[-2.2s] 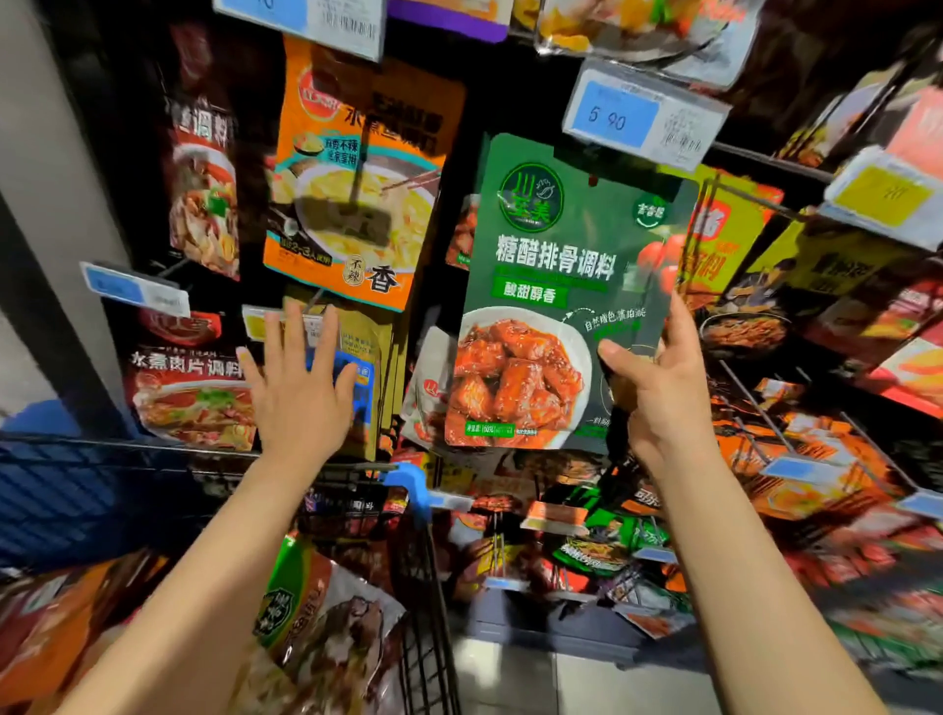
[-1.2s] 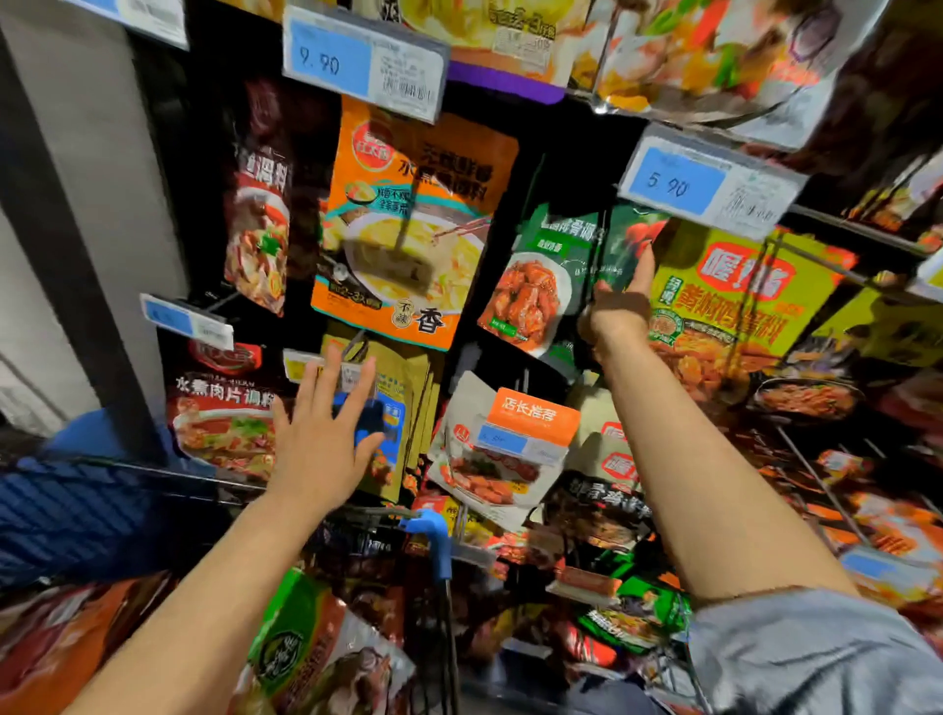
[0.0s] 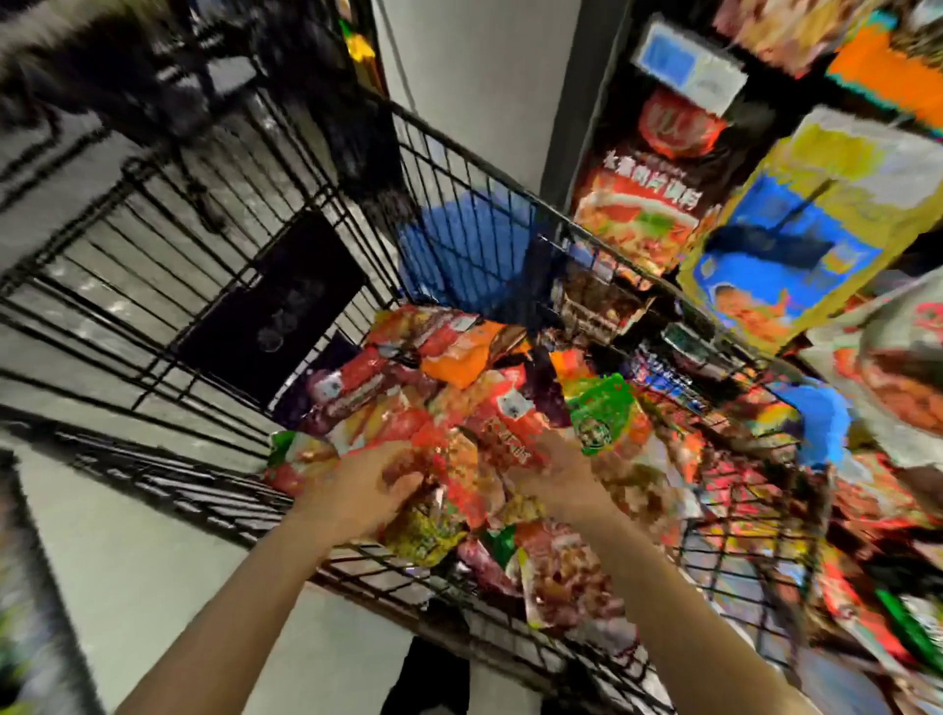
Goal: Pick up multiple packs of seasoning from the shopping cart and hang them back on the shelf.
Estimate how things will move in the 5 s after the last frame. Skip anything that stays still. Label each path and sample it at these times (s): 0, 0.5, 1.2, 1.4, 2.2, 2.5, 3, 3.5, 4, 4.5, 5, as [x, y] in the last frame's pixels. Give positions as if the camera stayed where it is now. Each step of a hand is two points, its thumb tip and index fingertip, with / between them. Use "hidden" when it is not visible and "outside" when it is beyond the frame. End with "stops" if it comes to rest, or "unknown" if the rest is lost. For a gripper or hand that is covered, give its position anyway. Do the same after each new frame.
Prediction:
red New Orleans marinade packet: hidden hidden [325, 454] [325, 454] [358, 486] [371, 499] [395, 468] [396, 465] [420, 423] [545, 413] [538, 415]
red New Orleans marinade packet: [361, 395] [355, 383] [378, 398] [381, 404] [393, 419] [405, 440] [535, 430] [547, 426] [547, 426] hidden hidden
red cumin marinade packet: [494, 435] [476, 418] [537, 430] [539, 431] [536, 430] [536, 430] hidden hidden hidden hidden hidden
left hand: [418, 477]/[418, 448] [434, 427]/[417, 384] [445, 476]/[401, 400] [436, 471]/[414, 404] [360, 431]/[342, 404] [362, 424]/[368, 424] [374, 435]/[360, 430] [392, 451]/[363, 428] [412, 427]/[410, 409] [528, 404]/[515, 406] [402, 433]/[358, 408]

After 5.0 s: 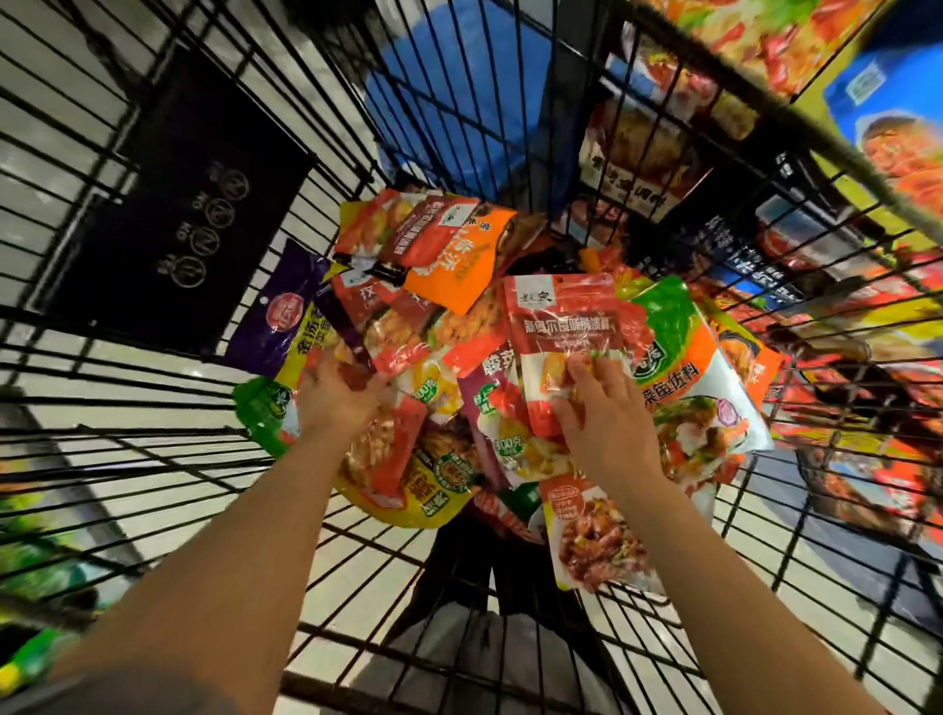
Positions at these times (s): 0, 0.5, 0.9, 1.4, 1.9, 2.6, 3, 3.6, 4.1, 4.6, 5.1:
red cumin marinade packet: [365, 435] [357, 419] [402, 418] [563, 346] [591, 353] [708, 388] [598, 382] [643, 401] [773, 490] hidden hidden
left hand: [390, 376]/[331, 346] [433, 397]/[352, 375] [423, 423]/[372, 368] [615, 413]/[592, 342] [567, 383]/[511, 317] [631, 423]/[643, 324] [572, 387]/[525, 326] [642, 419]/[563, 313] [672, 475]/[583, 279] unknown
right hand: [557, 392]/[574, 355] [552, 389]/[577, 357] [562, 394]/[577, 358] [613, 360]/[639, 335] [587, 402]/[624, 359] [648, 424]/[685, 426] [595, 412]/[624, 395] [642, 444]/[674, 405] [798, 607]/outside unknown

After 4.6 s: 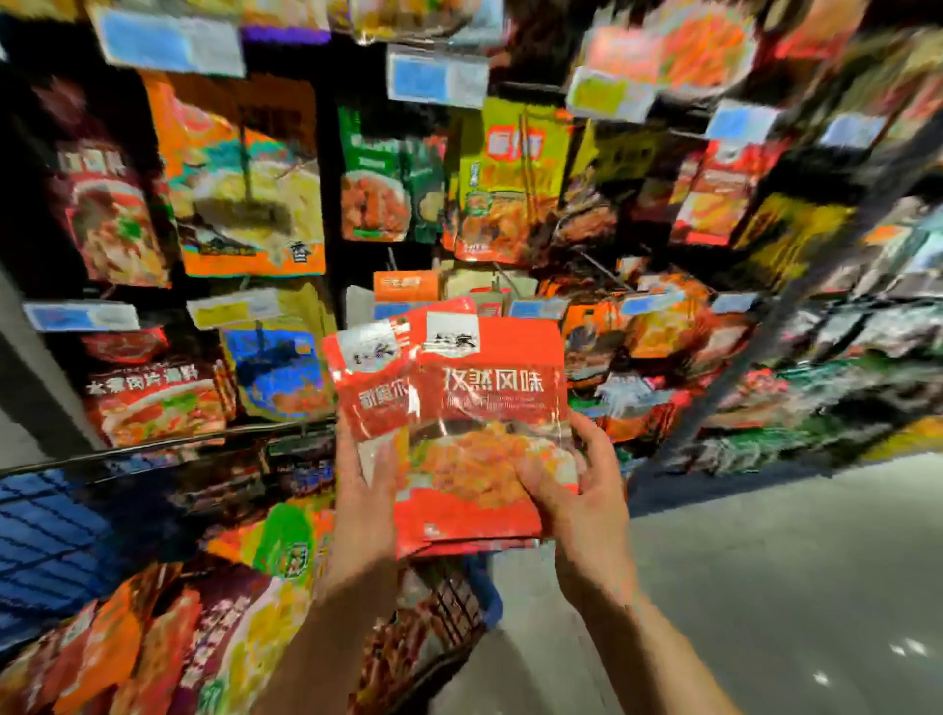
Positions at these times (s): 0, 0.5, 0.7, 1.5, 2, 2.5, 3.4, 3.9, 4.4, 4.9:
red cumin marinade packet: [483, 427] [706, 345] [771, 296] outside outside outside outside stops
red New Orleans marinade packet: [371, 398] [752, 326] [861, 271] [900, 18] [937, 30] outside outside outside [847, 214] [859, 219]
red cumin marinade packet: hidden [797, 424] [874, 363] [876, 109] [898, 112] [926, 121] [912, 110] [904, 68] [804, 241] [807, 247]
left hand: [400, 423]/[357, 389] [736, 359]/[663, 300] [821, 302]/[730, 248] [825, 65]/[780, 1] [877, 61]/[847, 7] [924, 66]/[915, 15] [888, 66]/[854, 19] [871, 105]/[851, 63] [788, 263]/[753, 235] [786, 266]/[746, 234]
right hand: [516, 464]/[551, 409] [824, 373]/[882, 337] [916, 316]/outside outside outside outside outside [890, 98]/[933, 47] [807, 246]/[825, 210] [823, 247]/[858, 214]

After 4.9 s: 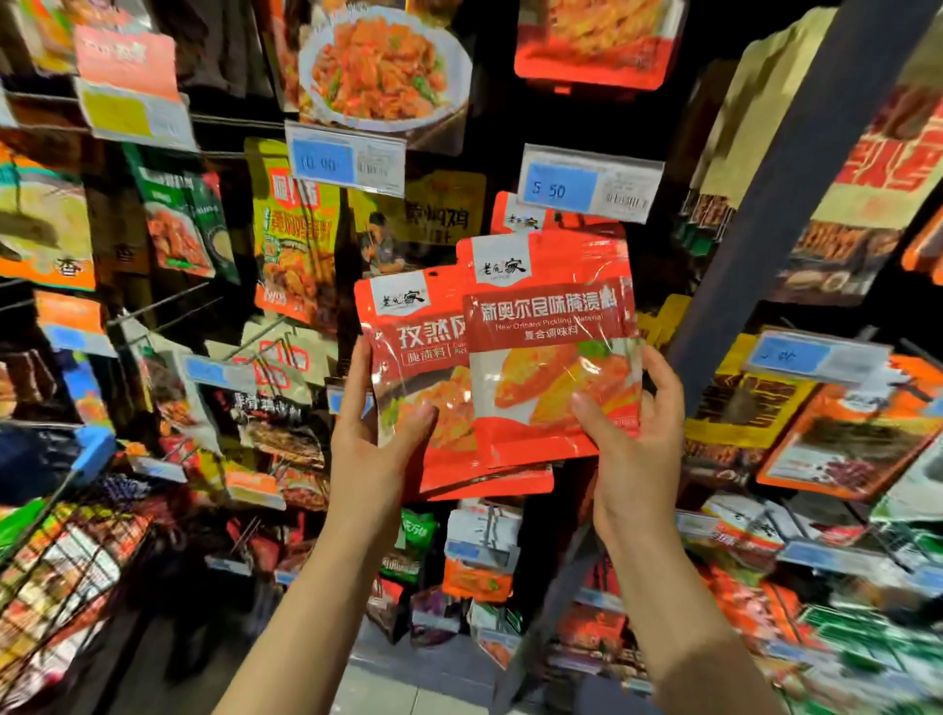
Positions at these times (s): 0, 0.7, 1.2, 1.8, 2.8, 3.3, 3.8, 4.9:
red New Orleans marinade packet: [548, 348] [556, 309] [548, 280] hidden [556, 213] stops
red cumin marinade packet: [427, 376] [411, 374] [362, 385] [522, 198] outside outside outside outside
red New Orleans marinade packet: hidden hidden hidden [364, 69] outside outside outside [543, 352]
red cumin marinade packet: hidden hidden hidden hidden hidden hidden outside [397, 353]
left hand: [427, 402]/[363, 332] [395, 399]/[318, 336] [331, 411]/[251, 347] [435, 242]/[361, 137] [356, 109]/outside [343, 89]/outside [427, 104]/outside [374, 387]/[344, 318]
right hand: [574, 392]/[639, 346] [574, 347]/[636, 314] [552, 326]/[594, 294] [549, 214]/[637, 124] outside outside [524, 81]/outside [562, 403]/[610, 356]

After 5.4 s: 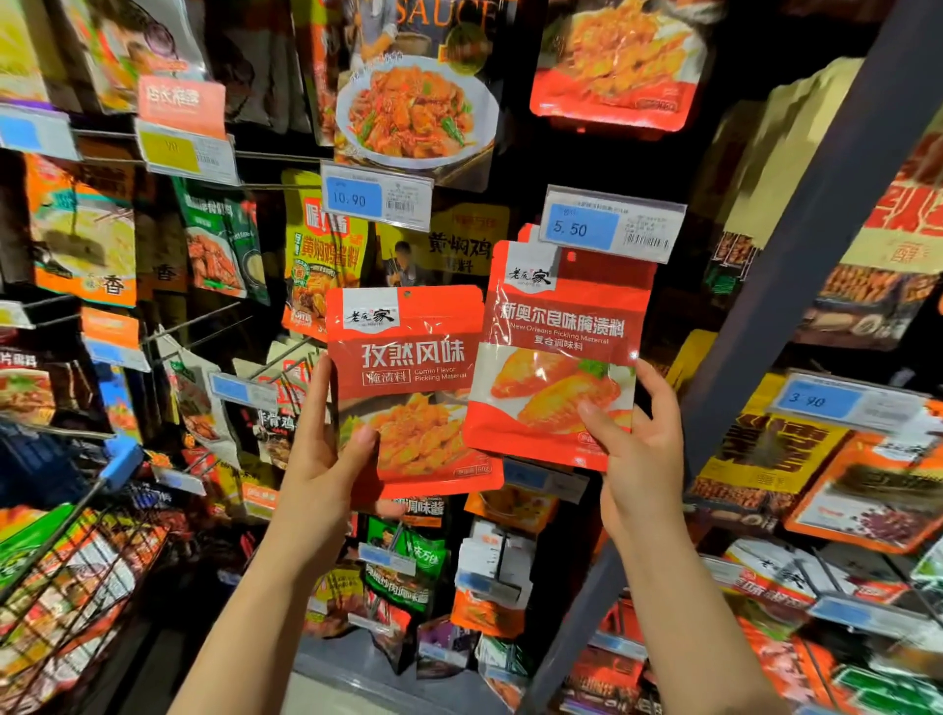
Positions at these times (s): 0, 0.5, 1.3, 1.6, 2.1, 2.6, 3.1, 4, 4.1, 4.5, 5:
red New Orleans marinade packet: [560, 357] [557, 387] [573, 359] [566, 352] [581, 312] [554, 270] stops
red cumin marinade packet: [413, 392] [404, 397] [423, 380] [415, 383] [391, 392] [482, 366] [637, 110] outside outside outside outside
left hand: [371, 424]/[320, 347] [367, 428]/[324, 356] [389, 414]/[344, 341] [377, 417]/[333, 346] [355, 412]/[312, 361] [437, 402]/[395, 324] [422, 158]/[397, 99] [447, 147]/[437, 86] [448, 144]/[437, 83] [446, 147]/[436, 86] [445, 149]/[435, 94]
right hand: [578, 398]/[631, 355] [585, 423]/[629, 375] [600, 404]/[646, 356] [591, 391]/[651, 345] [611, 350]/[633, 322] [509, 406]/[551, 349] [658, 181]/[769, 83] outside outside outside [649, 32]/outside

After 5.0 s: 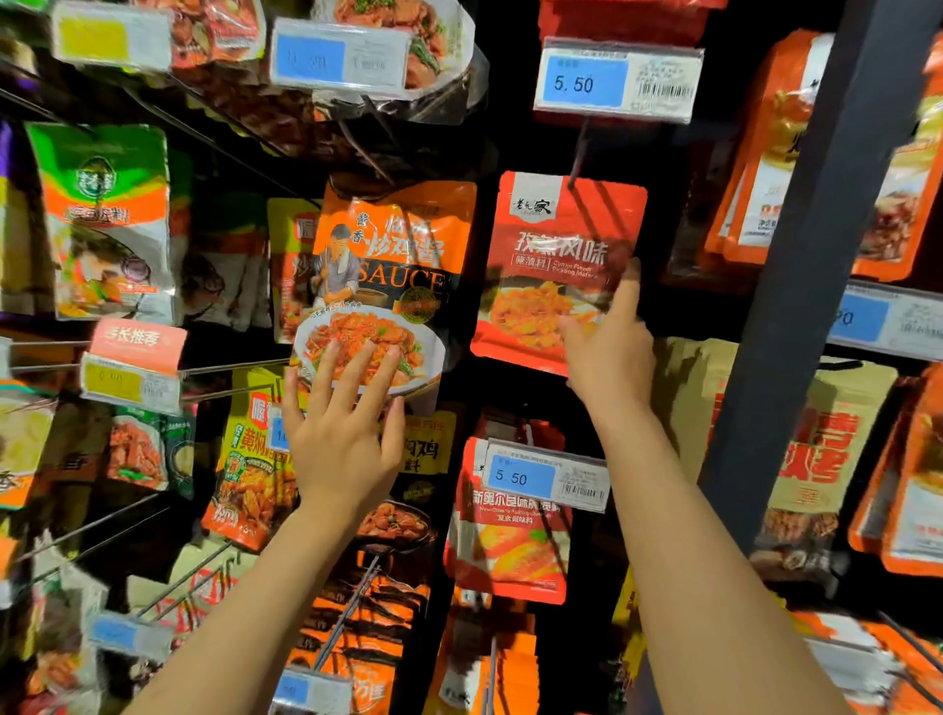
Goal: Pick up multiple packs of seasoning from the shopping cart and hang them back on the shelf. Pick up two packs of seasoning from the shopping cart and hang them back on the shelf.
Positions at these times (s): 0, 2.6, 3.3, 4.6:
right hand: [564, 311]/[638, 254] outside outside outside

